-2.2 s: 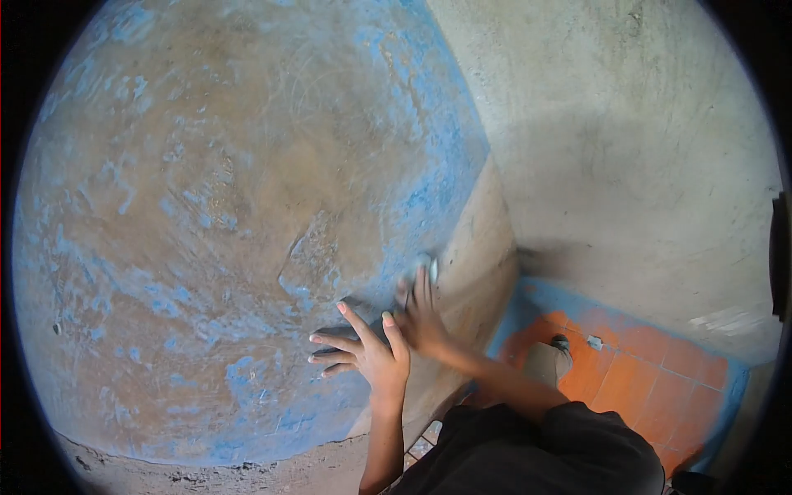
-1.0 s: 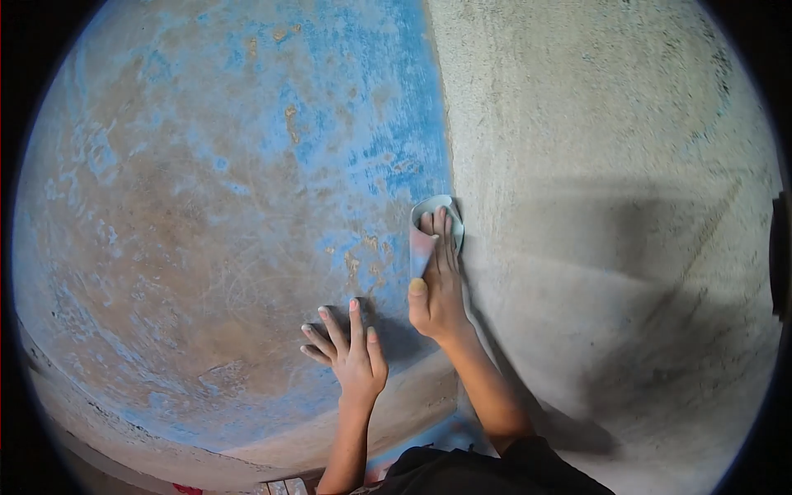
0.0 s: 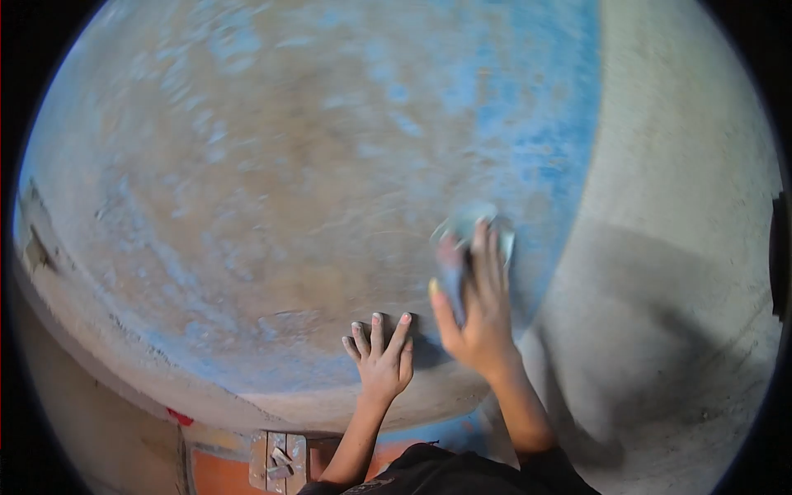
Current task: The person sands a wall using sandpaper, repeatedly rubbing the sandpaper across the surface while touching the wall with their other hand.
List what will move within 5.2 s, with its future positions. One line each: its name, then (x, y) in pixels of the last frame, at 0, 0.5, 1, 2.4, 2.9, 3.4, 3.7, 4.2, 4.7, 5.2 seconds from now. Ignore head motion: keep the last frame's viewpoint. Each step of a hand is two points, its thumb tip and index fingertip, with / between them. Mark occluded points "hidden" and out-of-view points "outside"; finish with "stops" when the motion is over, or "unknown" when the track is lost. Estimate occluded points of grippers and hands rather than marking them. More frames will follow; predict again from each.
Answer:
folded blue-gray sandpaper: (470, 247) (247, 254) (175, 331) (336, 375) (389, 368) (455, 311) (406, 257) (234, 186) (110, 122) (89, 72)
left hand: (406, 342)/(407, 318) (261, 368)/(245, 343) (213, 386)/(197, 363) (268, 398)/(244, 367) (304, 383)/(280, 349) (385, 359)/(356, 324) (377, 352)/(363, 308) (161, 221)/(156, 173) (123, 258)/(107, 219) (143, 285)/(128, 248)
right hand: (439, 290)/(456, 235) (225, 296)/(218, 245) (184, 361)/(162, 342) (296, 384)/(322, 364) (343, 371)/(377, 357) (403, 338)/(431, 297) (385, 319)/(369, 267) (260, 285)/(200, 213) (128, 209)/(106, 151) (95, 114)/(83, 69)

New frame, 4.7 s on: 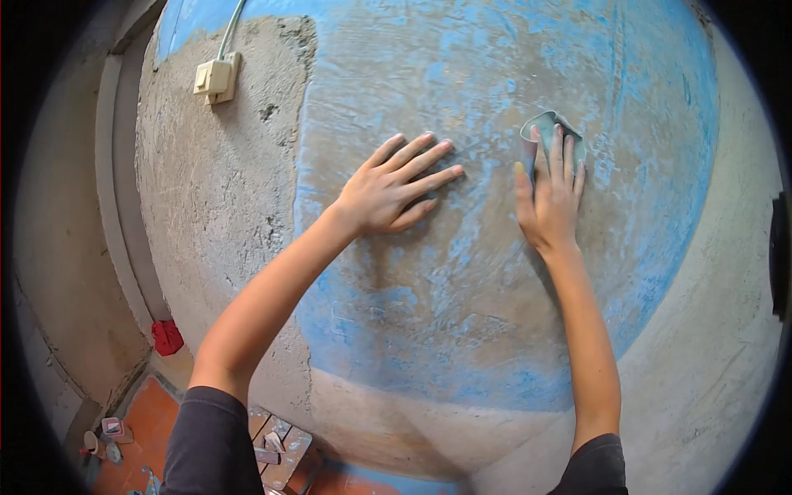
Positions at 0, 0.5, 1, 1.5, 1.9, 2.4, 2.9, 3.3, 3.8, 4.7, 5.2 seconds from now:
folded blue-gray sandpaper: (552, 145) (549, 90) (506, 69) (468, 65) (555, 102) (559, 129) (552, 207) (638, 180) (628, 175) (532, 137) (405, 91)
left hand: (431, 201)/(459, 168) (449, 236)/(483, 208) (451, 238)/(481, 204) (447, 218)/(464, 176) (436, 204)/(430, 148) (436, 205)/(424, 149) (435, 204)/(434, 155) (472, 245)/(471, 193) (557, 226)/(568, 189) (384, 245)/(397, 212) (359, 231)/(358, 193)
right hand: (493, 185)/(512, 139) (518, 108)/(532, 69) (463, 102)/(469, 64) (436, 95)/(445, 53) (513, 142)/(520, 93) (522, 156)/(544, 113) (529, 235)/(542, 187) (602, 205)/(623, 164) (595, 201)/(606, 161) (496, 184)/(498, 131) (384, 133)/(388, 89)

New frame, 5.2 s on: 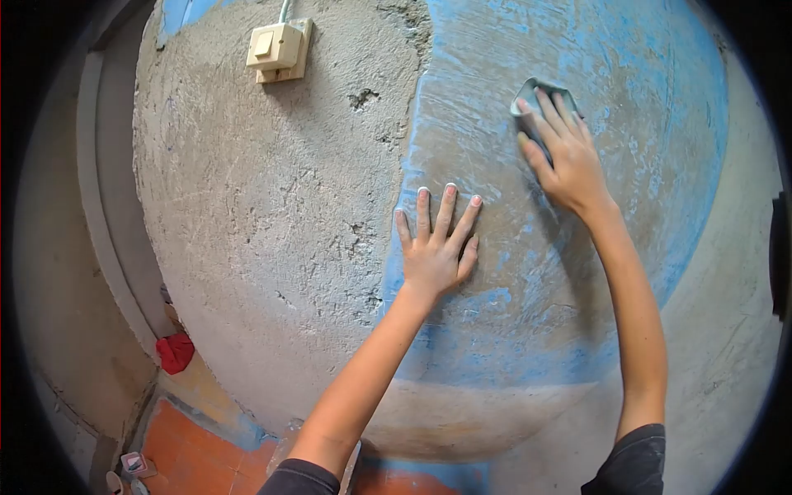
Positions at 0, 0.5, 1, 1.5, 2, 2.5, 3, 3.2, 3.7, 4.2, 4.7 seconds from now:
folded blue-gray sandpaper: (546, 109) (468, 157) (438, 174) (433, 179) (443, 191) (486, 168) (552, 179) (556, 200) (545, 272) (554, 334) (621, 323)
left hand: (472, 239)/(474, 200) (455, 267)/(463, 235) (457, 270)/(458, 246) (457, 273)/(456, 254) (455, 271)/(450, 258) (455, 267)/(454, 244) (454, 267)/(460, 235) (456, 270)/(460, 236) (462, 290)/(454, 255) (511, 324)/(494, 287) (576, 343)/(573, 307)
right hand: (521, 146)/(523, 100) (455, 206)/(436, 162) (428, 225)/(415, 168) (427, 221)/(413, 166) (433, 237)/(421, 183) (462, 212)/(462, 160) (511, 207)/(533, 166) (514, 233)/(532, 188) (521, 296)/(540, 254) (535, 361)/(551, 326) (599, 335)/(618, 314)

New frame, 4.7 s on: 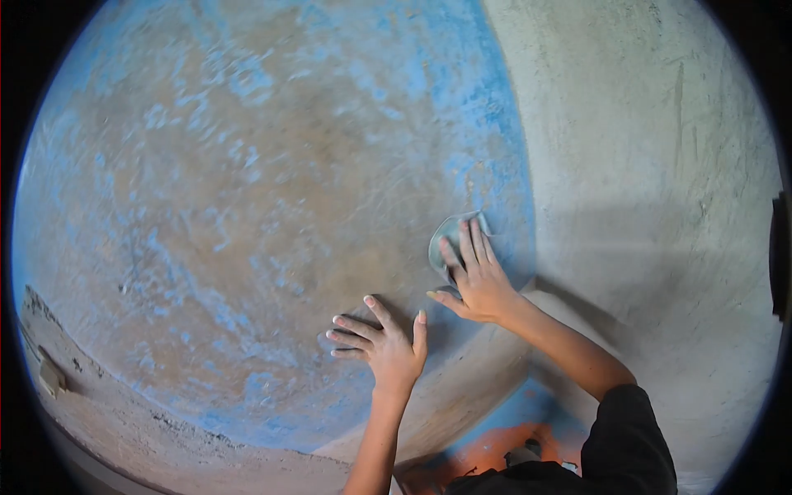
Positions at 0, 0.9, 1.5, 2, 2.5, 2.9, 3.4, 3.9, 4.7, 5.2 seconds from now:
folded blue-gray sandpaper: (459, 245) (445, 175) (353, 212) (265, 358) (301, 328) (312, 355) (330, 365) (419, 310) (500, 223) (484, 238)
left hand: (421, 317)/(363, 297) (398, 320)/(351, 316) (293, 395)/(254, 392) (242, 429)/(212, 414) (245, 430)/(225, 408) unknown
right hand: (437, 290)/(441, 240) (426, 221)/(419, 178) (330, 273)/(305, 230) (280, 368)/(244, 337) (298, 354)/(282, 330) (305, 380)/(304, 353) (327, 385)/(305, 364) (406, 343)/(391, 307) (462, 268)/(466, 227) (456, 268)/(466, 226)

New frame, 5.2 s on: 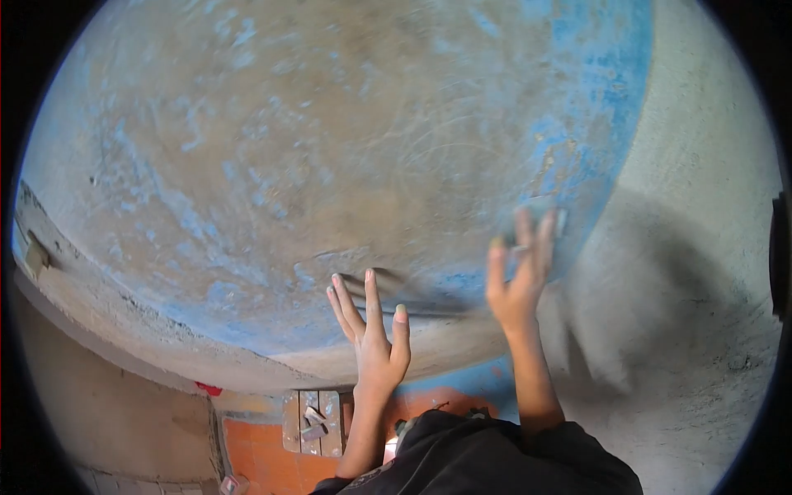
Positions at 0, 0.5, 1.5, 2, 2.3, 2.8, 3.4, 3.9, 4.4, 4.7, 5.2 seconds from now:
folded blue-gray sandpaper: (535, 233) (385, 293) (342, 332) (367, 321) (336, 330) (505, 250) (512, 179) (421, 122) (142, 242) (134, 270) (172, 300)
left hand: (400, 312)/(370, 273) (308, 334)/(278, 302) (257, 332)/(227, 306) (252, 334)/(229, 303) (274, 331)/(254, 298) (348, 315)/(315, 284) (277, 197)/(243, 151) (242, 244)/(213, 208) (237, 315)/(213, 293) (241, 317)/(214, 299) (244, 318)/(223, 295)
right hand: (486, 251)/(521, 207) (360, 316)/(392, 274) (309, 333)/(346, 322) (336, 323)/(377, 307) (311, 333)/(340, 315) (447, 264)/(482, 238) (480, 212)/(476, 154) (411, 195)/(348, 128) (175, 275)/(132, 260) (160, 292)/(127, 283) (196, 309)/(165, 312)

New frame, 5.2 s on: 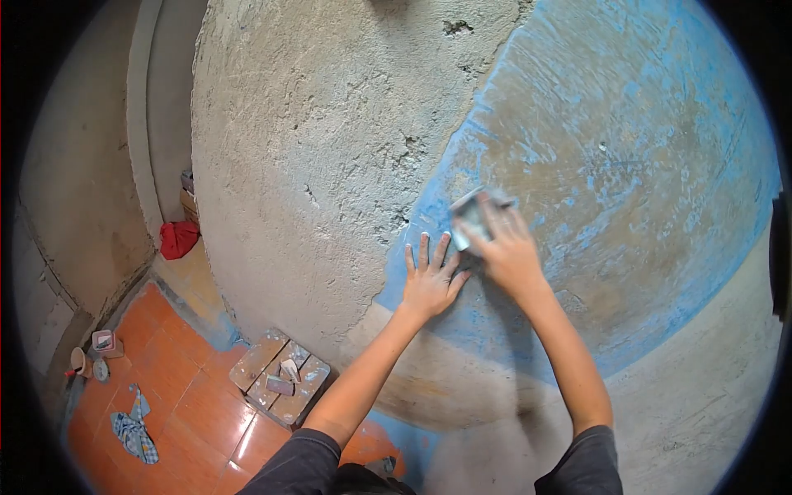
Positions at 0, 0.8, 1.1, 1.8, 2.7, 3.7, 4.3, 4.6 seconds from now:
folded blue-gray sandpaper: (480, 218) (530, 297) (554, 307) (620, 355) (579, 341) (504, 305) (495, 274) (519, 269)
left hand: (465, 276)/(459, 244) (462, 276)/(457, 241) (465, 280)/(452, 243) (575, 342)/(579, 310) (560, 333)/(565, 310) (453, 279)/(457, 249) (438, 285)/(445, 256) (438, 287)/(444, 258)
right hand: (485, 244)/(463, 215) (520, 316)/(523, 286) (540, 326)/(551, 299) (601, 350)/(626, 341) (558, 347)/(579, 329) (481, 313)/(498, 289) (462, 285)/(486, 257) (482, 276)/(516, 255)

